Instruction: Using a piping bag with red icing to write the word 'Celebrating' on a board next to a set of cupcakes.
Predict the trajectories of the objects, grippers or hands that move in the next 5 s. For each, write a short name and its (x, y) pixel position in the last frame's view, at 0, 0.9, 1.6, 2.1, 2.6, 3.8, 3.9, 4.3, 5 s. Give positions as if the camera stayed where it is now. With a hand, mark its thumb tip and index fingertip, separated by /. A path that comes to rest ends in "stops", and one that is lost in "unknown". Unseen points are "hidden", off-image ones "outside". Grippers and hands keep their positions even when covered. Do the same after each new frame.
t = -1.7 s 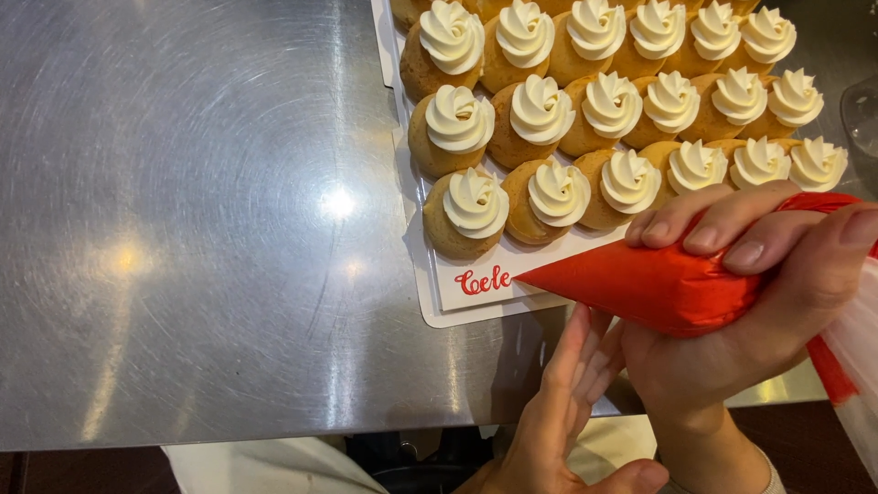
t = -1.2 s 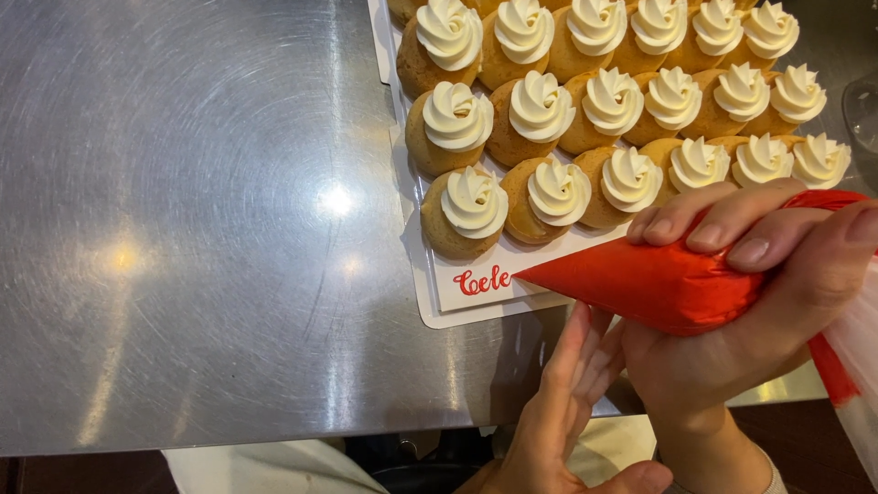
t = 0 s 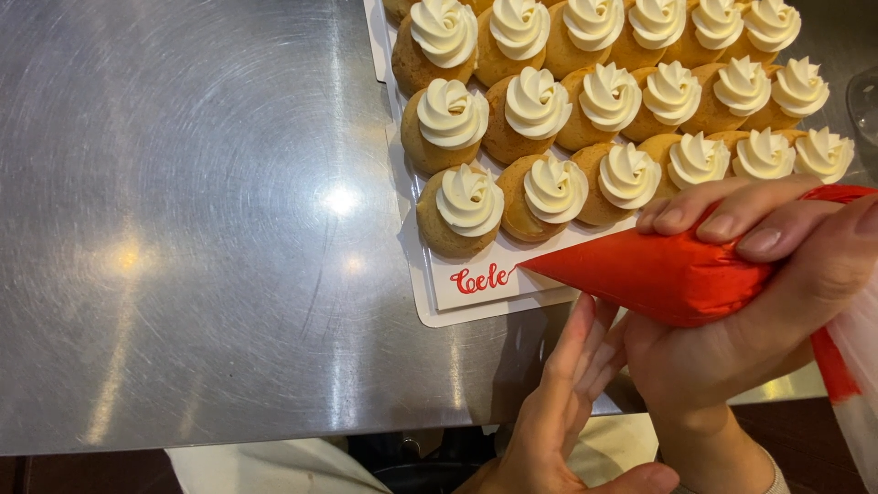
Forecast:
left hand: (665, 483)/(581, 297) (663, 483)/(579, 298) (660, 484)/(578, 299) (661, 483)/(581, 300) (659, 487)/(581, 304) (646, 492)/(582, 311) (650, 493)/(582, 311) outside/(581, 316) outside/(584, 318)
right hand: (862, 224)/(759, 247) (855, 229)/(751, 248) (855, 239)/(745, 252) (859, 232)/(748, 255) (860, 235)/(746, 258) (868, 232)/(746, 263) stops

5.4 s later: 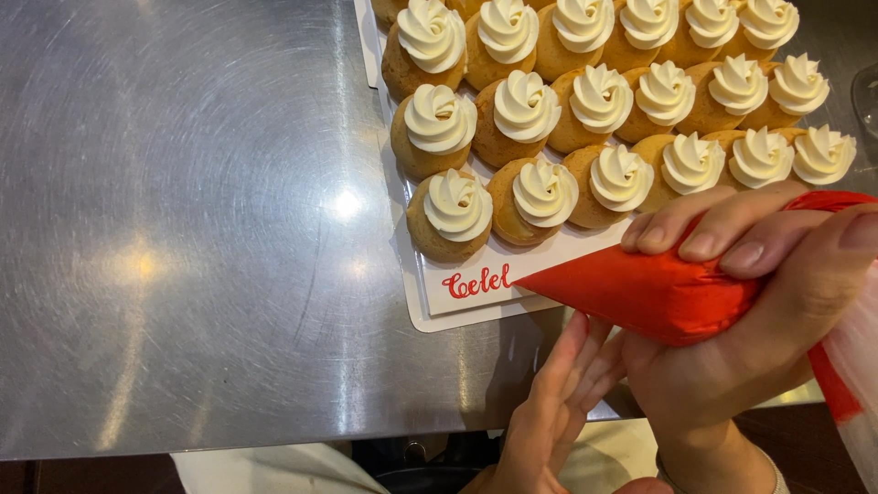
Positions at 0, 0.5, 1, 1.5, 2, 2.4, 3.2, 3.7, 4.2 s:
right hand: (855, 242)/(746, 269) (862, 232)/(746, 269) (861, 236)/(745, 265) (863, 237)/(742, 269) (861, 230)/(745, 266) (862, 223)/(744, 263) (868, 224)/(749, 264) stops

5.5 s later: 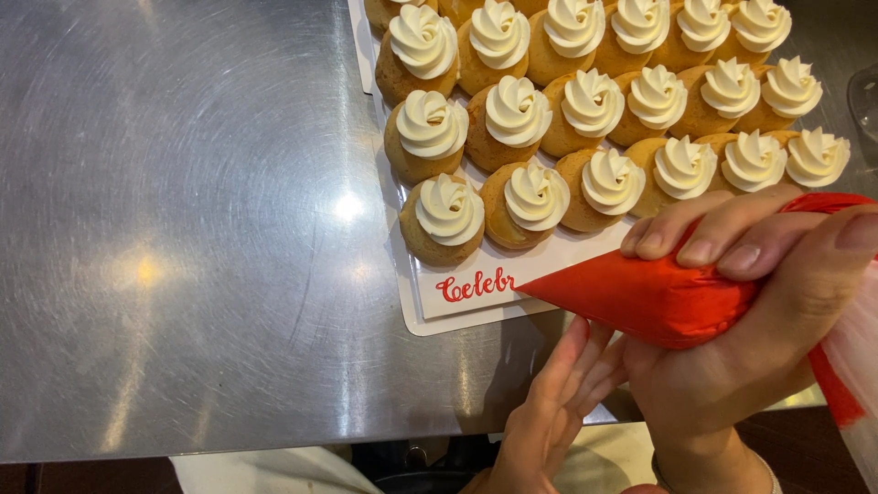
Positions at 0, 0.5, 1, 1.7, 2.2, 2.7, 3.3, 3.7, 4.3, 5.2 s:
piping bag with red icing: (676, 299) (681, 292) (698, 286) (688, 287) (685, 285) (682, 287) (680, 290) (680, 293) (682, 296) (686, 287)
left hand: outside/(579, 328) outside/(583, 323) outside/(591, 318) outside/(591, 314) outside/(593, 309) outside/(590, 312) outside/(586, 316) outside/(586, 323) outside/(584, 328) outside/(593, 316)
right hand: (855, 230)/(746, 276) (861, 221)/(747, 266) outside/(770, 257) (867, 236)/(757, 256) (853, 240)/(757, 257) (849, 248)/(749, 253) (854, 239)/(751, 261) (858, 242)/(749, 269) (860, 244)/(738, 274) (857, 243)/(750, 256)

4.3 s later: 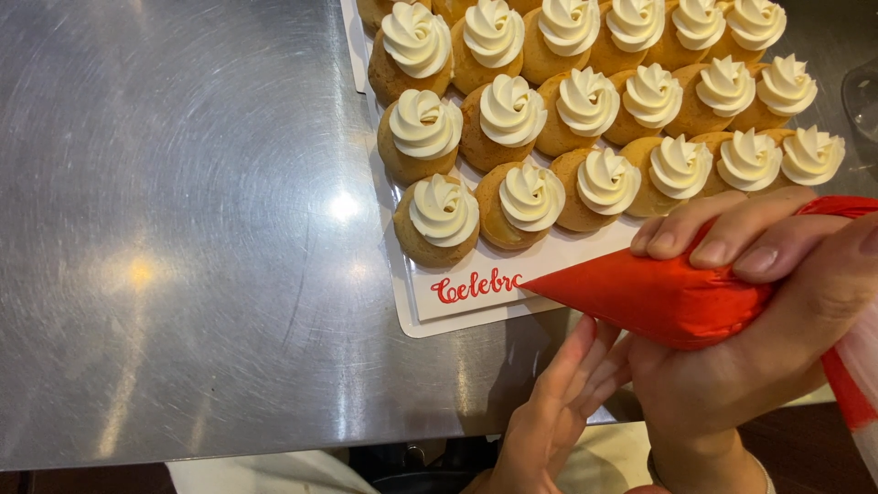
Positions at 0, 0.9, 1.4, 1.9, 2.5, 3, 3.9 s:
piping bag with red icing: (683, 298) (688, 288) (688, 287) (690, 292) (693, 296) (697, 293) (713, 282)
left hand: outside/(584, 329) outside/(593, 317) outside/(593, 316) outside/(590, 323) outside/(589, 326) outside/(592, 324) outside/(601, 306)
right hand: (865, 246)/(739, 275) (862, 245)/(751, 257) (862, 251)/(748, 258) (872, 244)/(732, 269) (875, 235)/(749, 272) outside/(761, 269) outside/(785, 248)

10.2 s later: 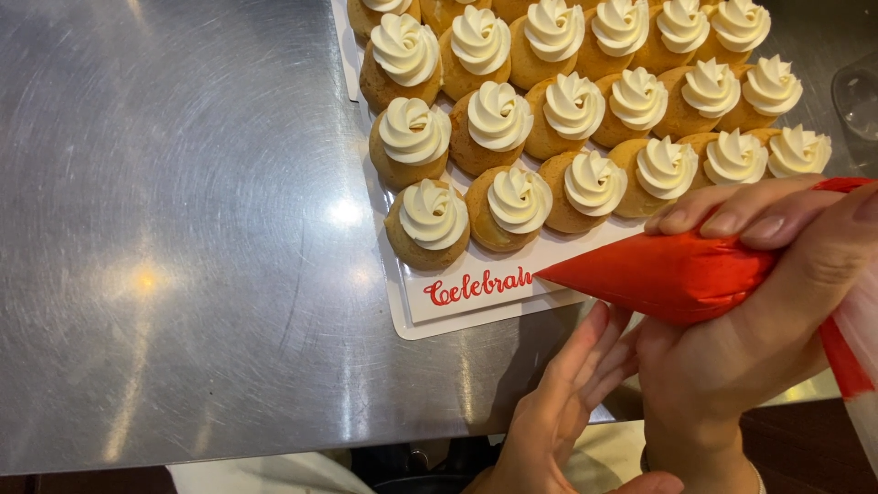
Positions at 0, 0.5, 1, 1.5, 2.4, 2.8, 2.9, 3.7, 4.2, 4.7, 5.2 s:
piping bag with red icing: (694, 276) (691, 275) (699, 277) (672, 277) (682, 275) (684, 274) (686, 273) (751, 271) (718, 281) (711, 279) (710, 278)
left hand: outside/(597, 309) (665, 493)/(591, 307) outside/(594, 310) (649, 491)/(578, 310) outside/(583, 308) (661, 493)/(585, 309) (662, 493)/(585, 309) outside/(639, 314) (693, 485)/(615, 306) stops
right hand: (854, 209)/(756, 243) (858, 214)/(758, 245) (863, 232)/(766, 249) (838, 230)/(742, 246) (853, 220)/(749, 246) (858, 218)/(751, 242) (862, 216)/(751, 242) outside/(832, 232) outside/(786, 256) outside/(779, 254) outside/(777, 253)

